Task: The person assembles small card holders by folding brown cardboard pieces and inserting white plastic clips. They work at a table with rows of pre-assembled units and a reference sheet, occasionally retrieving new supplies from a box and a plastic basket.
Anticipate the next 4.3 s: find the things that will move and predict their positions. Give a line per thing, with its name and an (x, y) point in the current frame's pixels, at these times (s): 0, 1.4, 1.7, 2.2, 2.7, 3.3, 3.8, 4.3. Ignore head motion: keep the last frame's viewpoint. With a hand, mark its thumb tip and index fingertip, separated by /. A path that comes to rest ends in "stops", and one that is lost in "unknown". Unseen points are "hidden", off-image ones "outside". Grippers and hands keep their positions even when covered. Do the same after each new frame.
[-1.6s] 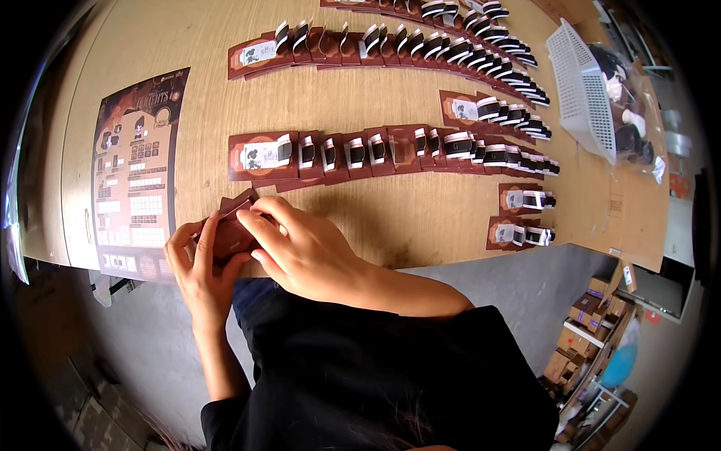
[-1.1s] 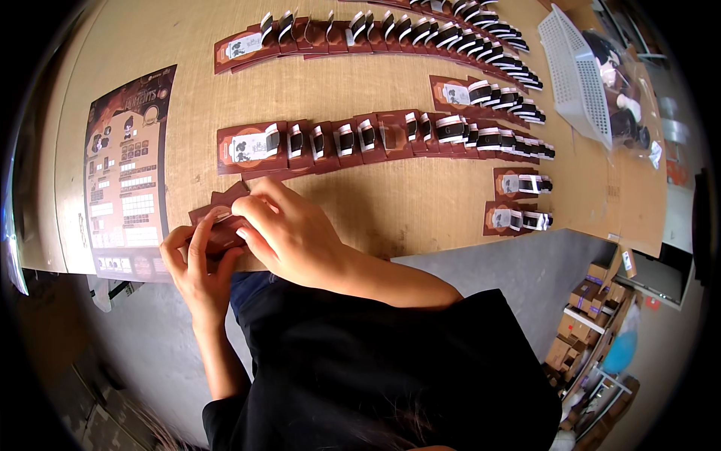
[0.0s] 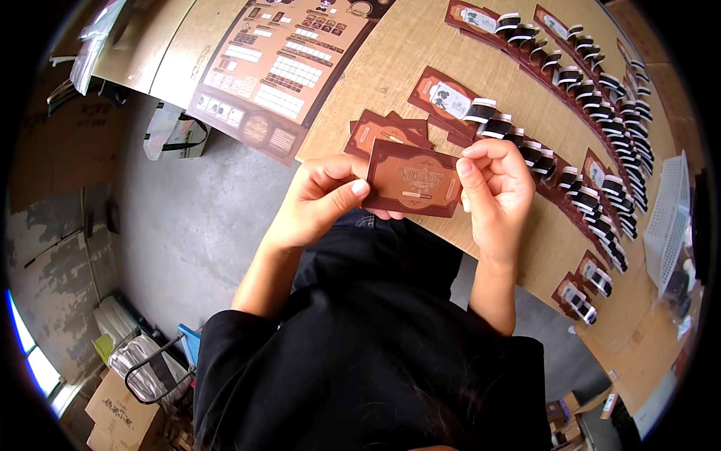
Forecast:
brown card with peel-up flap: (413, 178) (446, 207) (441, 199) (433, 221) (422, 214) (461, 20) (463, 12) (463, 12)
brown card with peel-up flap: (377, 134) (377, 134) (377, 134) (377, 134) (377, 134) (377, 134) (387, 147) (393, 149)
left hand: (358, 181)/(383, 181) (431, 241)/(428, 230) (431, 237)/(420, 233) (415, 235)/(400, 235) (409, 233)/(379, 228) (366, 157)/(359, 132) (366, 173)/(363, 109) (369, 172)/(384, 114)
right hand: (460, 161)/(470, 155) (434, 229)/(458, 207) (446, 216)/(455, 209) (502, 192)/(492, 194) (481, 198)/(493, 190) (520, 26)/(521, 20) (512, 10)/(517, 11) (485, 109)/(488, 96)

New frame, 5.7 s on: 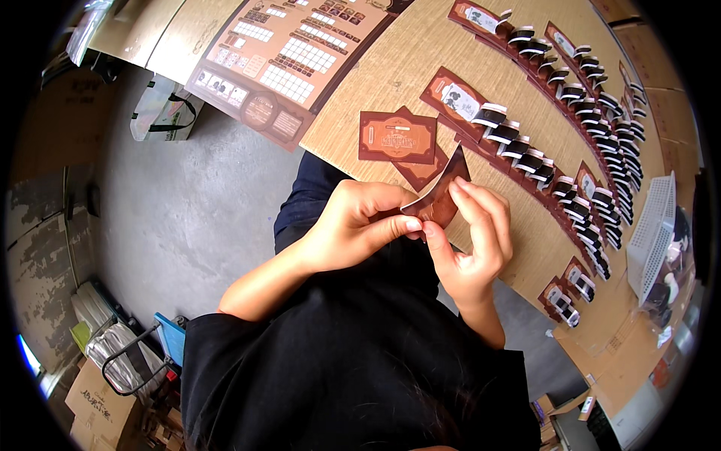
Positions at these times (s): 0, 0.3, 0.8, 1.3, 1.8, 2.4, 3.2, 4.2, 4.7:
brown card with peel-up flap: (443, 195) (439, 196) (456, 194) (422, 184) (388, 175) (381, 166) (493, 220) (436, 94) (445, 95)
left hand: (419, 229)/(417, 222) (424, 235)/(420, 222) (421, 218)/(412, 211) (395, 190)/(397, 190) (356, 169)/(354, 175) (334, 151)/(346, 123) (324, 129)/(340, 114) (370, 169)/(382, 113) (374, 167)/(389, 111)
right hand: (430, 217)/(456, 185) (436, 217)/(451, 191) (482, 201)/(485, 199) (495, 181)/(495, 180) (456, 203)/(462, 198) (458, 209)/(462, 203) (530, 259)/(531, 255) (489, 136)/(500, 126) (496, 129)/(508, 125)

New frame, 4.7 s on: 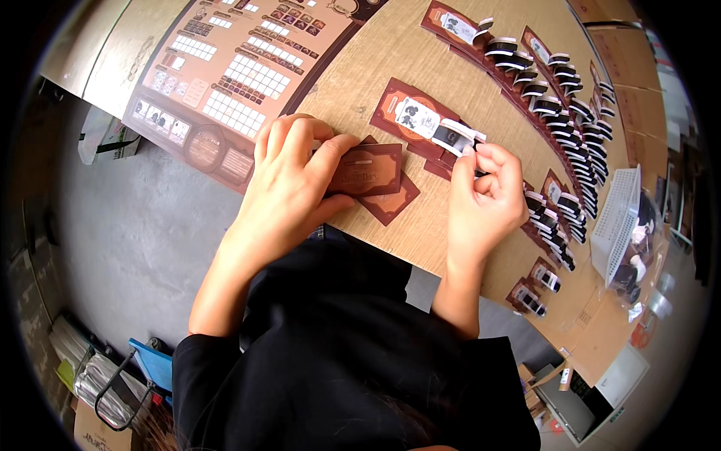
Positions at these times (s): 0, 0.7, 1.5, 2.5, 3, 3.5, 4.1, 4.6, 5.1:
brown card with peel-up flap: (364, 170) (391, 222) (405, 216) (386, 220) (369, 194) (388, 106) stops
brown card with peel-up flap: (389, 200) (389, 200) (389, 200) (389, 200) (389, 200) (389, 200) (382, 185) (360, 195) (343, 210)
left hand: (337, 202)/(353, 143) (371, 244)/(378, 215) (383, 262)/(386, 246) (353, 238)/(359, 231) (325, 192)/(330, 184) (352, 117)/(355, 83) (361, 197)/(384, 144) (345, 208)/(353, 155) (267, 205)/(285, 216)
right hand: (468, 153)/(482, 149) (425, 220)/(451, 203) (396, 241)/(417, 218) (459, 212)/(461, 214) (438, 211)/(450, 204) (444, 130)/(451, 127) (451, 198)/(462, 192) (382, 227)/(403, 184) (364, 234)/(371, 209)

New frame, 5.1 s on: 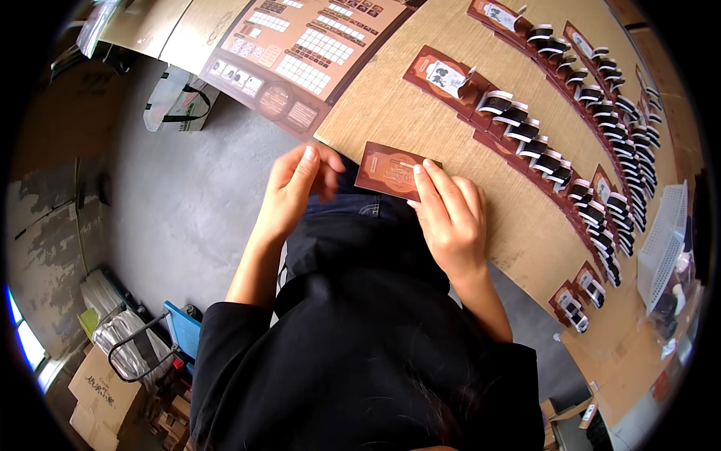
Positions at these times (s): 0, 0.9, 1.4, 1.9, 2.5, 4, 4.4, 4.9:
brown card with peel-up flap: (397, 173) (406, 193) (428, 184) (440, 178) (434, 193) (426, 64) (429, 69) (429, 69)
left hand: (325, 151)/(341, 169) (395, 229)/(391, 212) (400, 223)/(392, 215) (404, 214)/(410, 197) (399, 205)/(412, 191) (406, 71)/(415, 59) (372, 71)/(387, 57) (314, 80)/(316, 65)
right hand: (414, 199)/(422, 172) (401, 214)/(424, 175) (411, 217)/(432, 191) (429, 203)/(442, 205) (498, 185)/(493, 192) (472, 208)/(479, 199) stops

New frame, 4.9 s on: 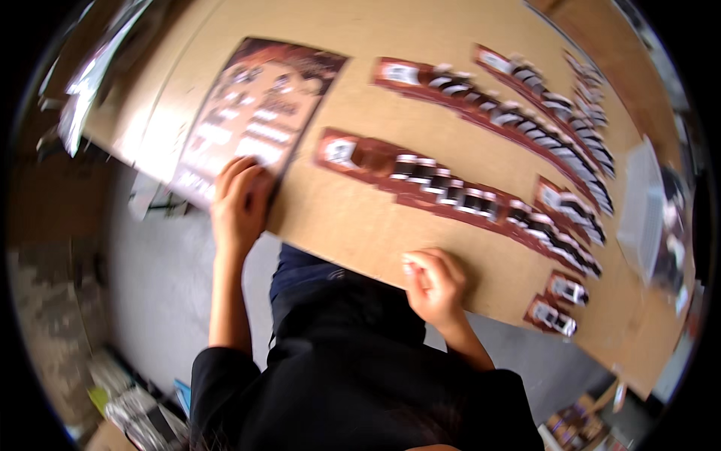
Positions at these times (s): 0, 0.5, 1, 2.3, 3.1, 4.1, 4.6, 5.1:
left hand: (260, 182)/(259, 168) (256, 175)/(256, 157) (252, 82)/(252, 71) (245, 99)/(248, 94) (245, 101)/(246, 93) (259, 92)/(261, 86) (256, 87)/(256, 84) (261, 89)/(260, 91)
right hand: (409, 263)/(411, 256) (408, 263)/(407, 256) (446, 282)/(450, 279) (580, 99)/(574, 81) (579, 124)/(567, 109) (589, 227)/(592, 200) (557, 305)/(570, 297) (532, 340)/(549, 348)

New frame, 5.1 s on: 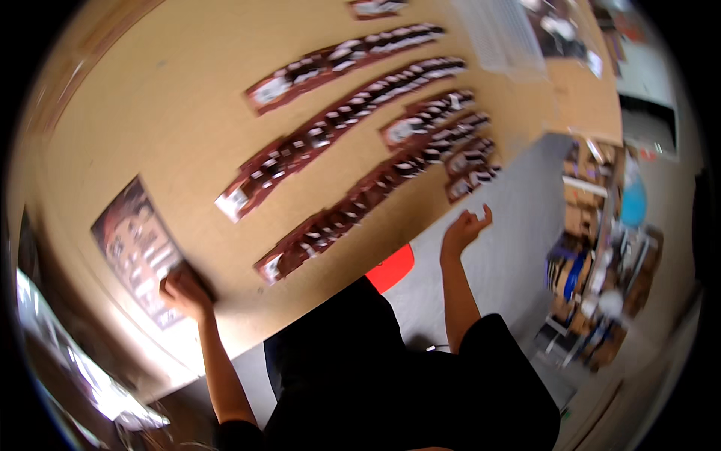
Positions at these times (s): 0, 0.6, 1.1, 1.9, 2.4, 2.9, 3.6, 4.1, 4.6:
printed reference sheet: (141, 250) (163, 266) (175, 278) stops
left hand: (181, 273)/(179, 271) (244, 285)/(212, 272) (178, 327)/(154, 324) (192, 329)/(158, 315) stops
right hand: (468, 213)/(485, 207) (241, 269)/(228, 249) (192, 287)/(177, 283) (178, 283)/(159, 274) (184, 298)/(168, 293) (199, 307)/(185, 306) (184, 253)/(163, 246) (189, 259)/(174, 253) (198, 269)/(182, 264)

